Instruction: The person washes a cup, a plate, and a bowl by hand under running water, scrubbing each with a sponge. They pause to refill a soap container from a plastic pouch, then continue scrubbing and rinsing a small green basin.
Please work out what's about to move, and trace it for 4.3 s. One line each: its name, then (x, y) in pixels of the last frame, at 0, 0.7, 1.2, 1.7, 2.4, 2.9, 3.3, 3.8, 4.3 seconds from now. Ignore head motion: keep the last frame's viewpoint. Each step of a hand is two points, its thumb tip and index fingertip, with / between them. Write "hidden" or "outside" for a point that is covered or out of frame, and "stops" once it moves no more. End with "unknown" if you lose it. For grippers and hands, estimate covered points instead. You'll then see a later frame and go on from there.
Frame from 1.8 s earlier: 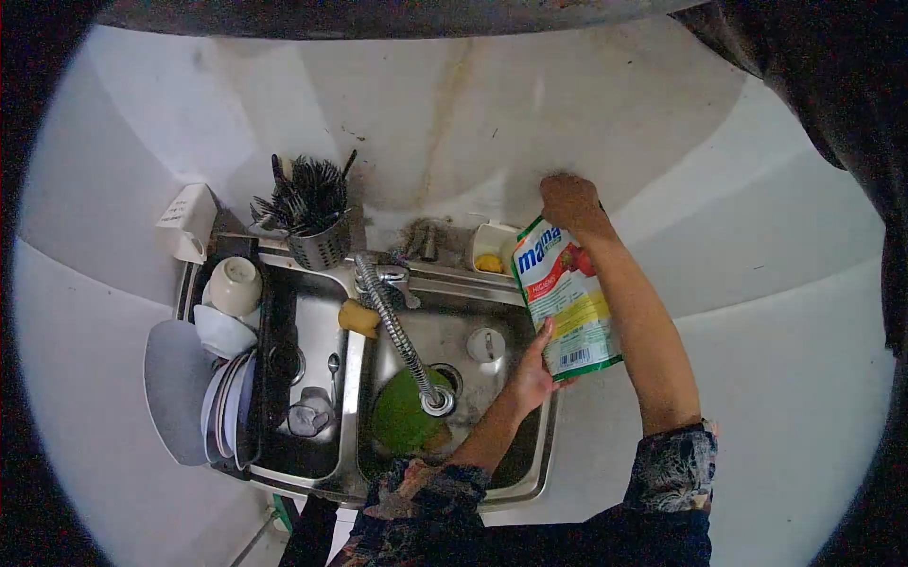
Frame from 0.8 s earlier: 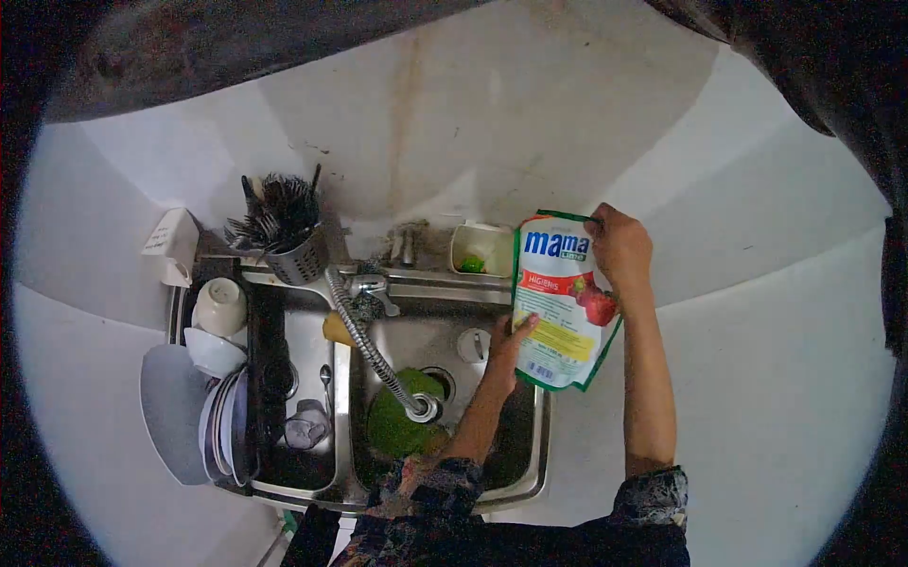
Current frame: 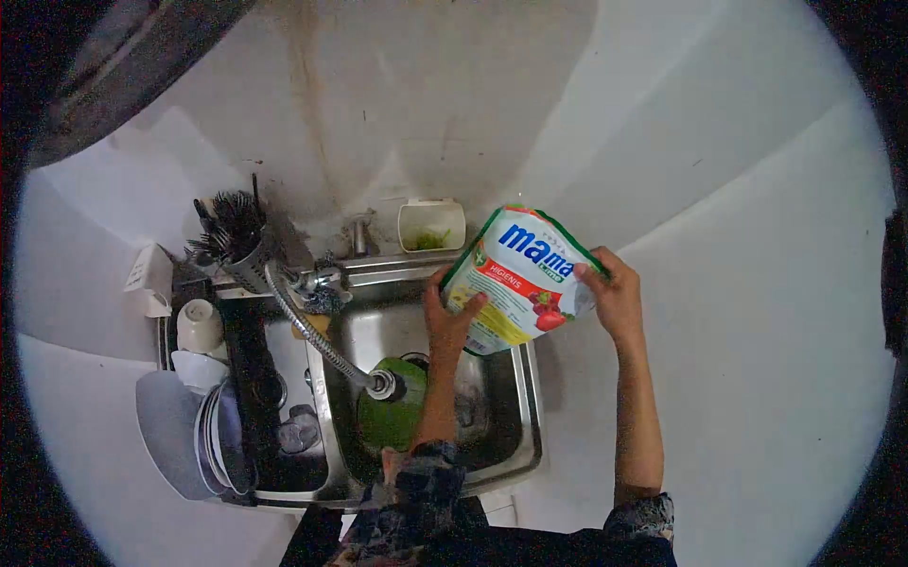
Mama dish soap refill pouch: (519, 278) (645, 484) (544, 451) (499, 426) hidden hidden hidden hidden hidden
left hand: (483, 292)/(447, 268) (516, 449)/(499, 414) (527, 515)/(525, 499) (490, 505)/(477, 492) (331, 438)/(330, 425) (330, 380)/(337, 372) (399, 416)/(362, 395) (392, 419)/(353, 412) (396, 409)/(351, 399)
right hand: (576, 262)/(581, 260) (678, 500)/(679, 495) (552, 462)/(557, 459) (499, 439)/(506, 435) (458, 423)/(456, 408) (369, 317)/(371, 304) (320, 404)/(323, 377) (316, 376)/(330, 378) (315, 373)/(325, 376)

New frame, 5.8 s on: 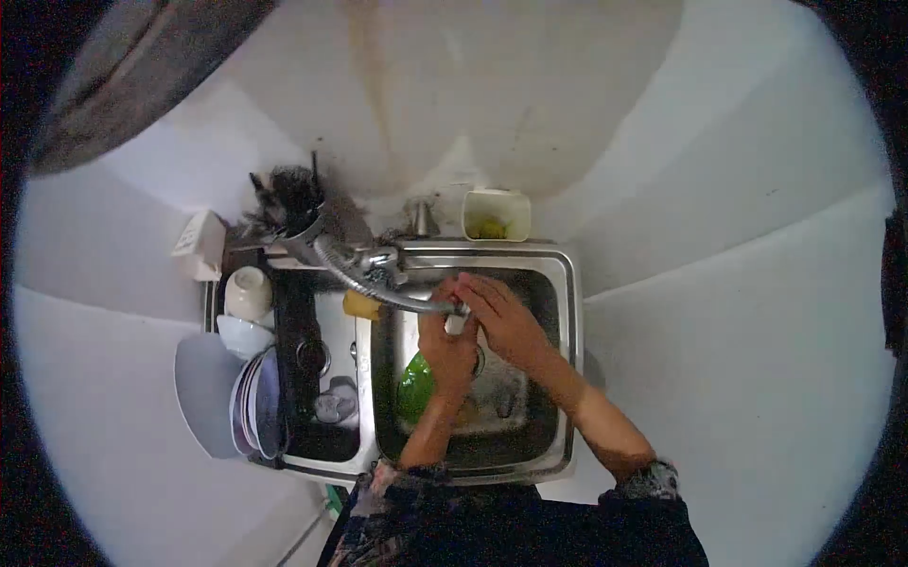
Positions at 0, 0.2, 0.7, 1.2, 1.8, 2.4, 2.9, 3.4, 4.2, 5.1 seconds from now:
left hand: (474, 309)/(452, 283) (483, 264)/(464, 241) (488, 255)/(467, 234) (494, 254)/(472, 233) (496, 259)/(474, 237) (495, 255)/(471, 235) (491, 258)/(466, 235) (490, 256)/(465, 234) (401, 280)/(397, 282) (405, 274)/(415, 276)
right hand: (479, 314)/(459, 283) (487, 272)/(468, 240) (488, 270)/(474, 237) (495, 273)/(485, 235) (493, 277)/(483, 241) (487, 272)/(480, 238) (484, 272)/(479, 236) (482, 269)/(475, 235) (483, 264)/(471, 237) (488, 264)/(476, 238)

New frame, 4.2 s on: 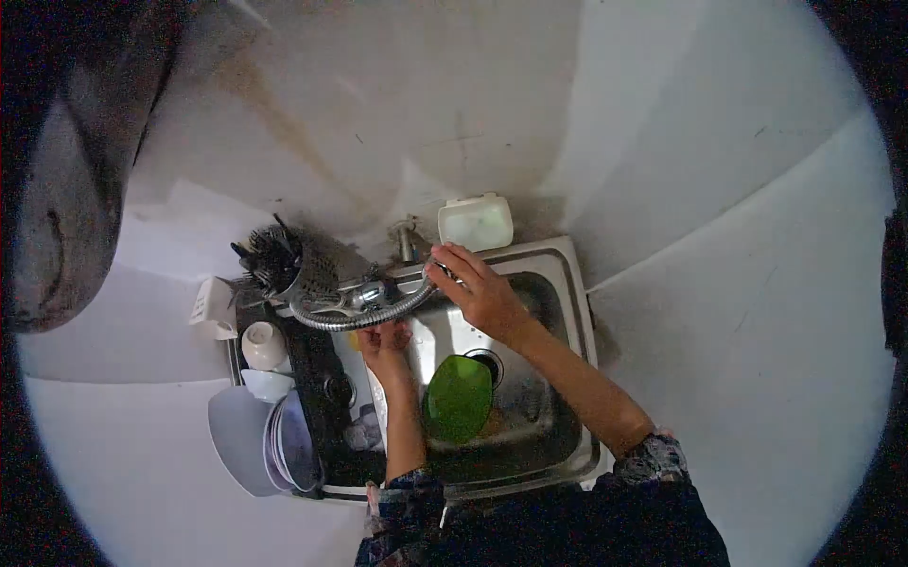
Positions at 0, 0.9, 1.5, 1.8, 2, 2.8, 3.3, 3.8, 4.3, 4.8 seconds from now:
flexible chrome faucet hose with spray head: (355, 322) (358, 323) (355, 322) (356, 325) (367, 345) (363, 354) (371, 350) (373, 348) (374, 347) (363, 353)
left hand: (384, 314)/(383, 316) (389, 307)/(400, 306) (385, 293)/(389, 293) (376, 280)/(382, 279) (382, 315)/(384, 312) (399, 335)/(397, 319) (438, 424)/(416, 400) (449, 430)/(424, 402) (459, 427)/(430, 396) (418, 423)/(413, 403)
right hand: (454, 286)/(431, 263) (457, 285)/(436, 263) (460, 284)/(435, 263) (455, 284)/(433, 263) (451, 346)/(435, 316) (438, 407)/(428, 371) (441, 412)/(421, 368) (441, 401)/(427, 368) (444, 397)/(428, 364) (469, 380)/(460, 350)

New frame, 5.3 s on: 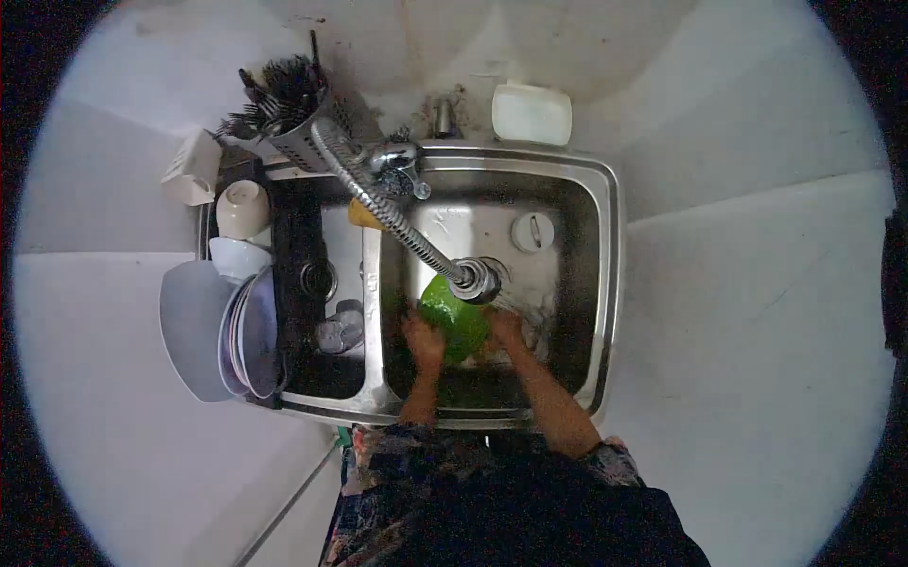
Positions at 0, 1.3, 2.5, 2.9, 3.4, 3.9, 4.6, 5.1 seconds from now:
small green plastic basin: (454, 318) (449, 327) (442, 320) (442, 353) (448, 357) (447, 342) (450, 339) (478, 338)
yellow dish sponge: (490, 342) (534, 308) (529, 110) (474, 334) (451, 315) (433, 367) (458, 303) (450, 336)
left hand: (440, 322)/(415, 301) (428, 328)/(418, 319) (421, 320)/(412, 311) (413, 353)/(410, 346) (420, 365)/(423, 357) (414, 361)/(417, 355) (428, 356)/(424, 347) (443, 350)/(443, 348)
right hand: (487, 308)/(494, 297) (524, 294)/(527, 291) (543, 105)/(529, 103) (487, 324)/(485, 307) (453, 331)/(445, 308) (444, 367)/(431, 358) (464, 318)/(455, 304) (461, 347)/(455, 326)

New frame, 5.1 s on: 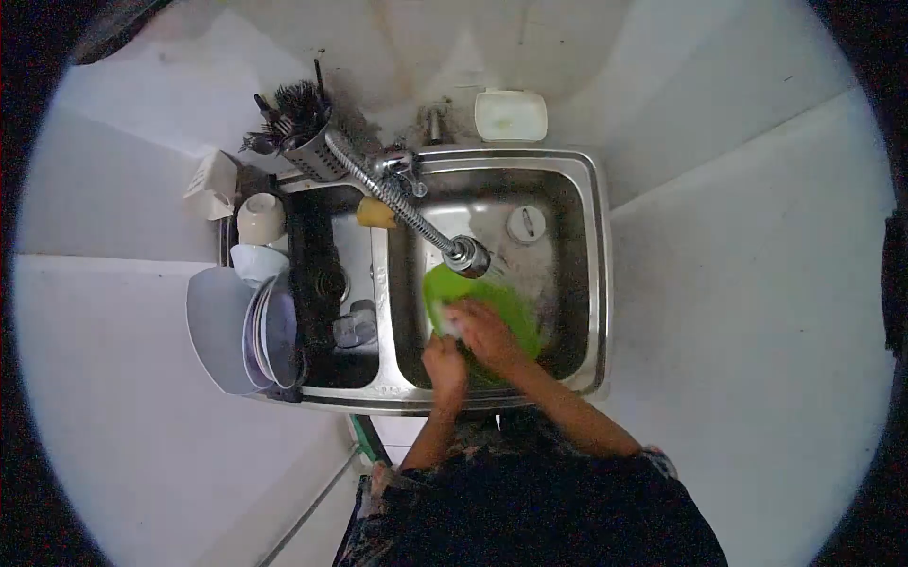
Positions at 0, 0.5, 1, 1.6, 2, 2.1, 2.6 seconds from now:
small green plastic basin: (480, 319) (487, 314) (454, 327) (449, 334) (463, 318) (473, 322) (456, 325)
yellow dish sponge: (453, 315) (531, 314) (493, 310) (486, 292) (450, 355) (438, 327) (481, 305)
left hand: (448, 330)/(449, 330) (447, 316)/(438, 303) (429, 337)/(423, 317) (427, 337)/(421, 329) (416, 331)/(422, 332) (426, 333)/(431, 335) (434, 340)/(433, 348)
right hand: (463, 324)/(457, 306) (514, 322)/(526, 300) (495, 302)/(494, 295) (479, 290)/(477, 288) (448, 355)/(446, 348) (439, 330)/(437, 324) (476, 306)/(480, 305)

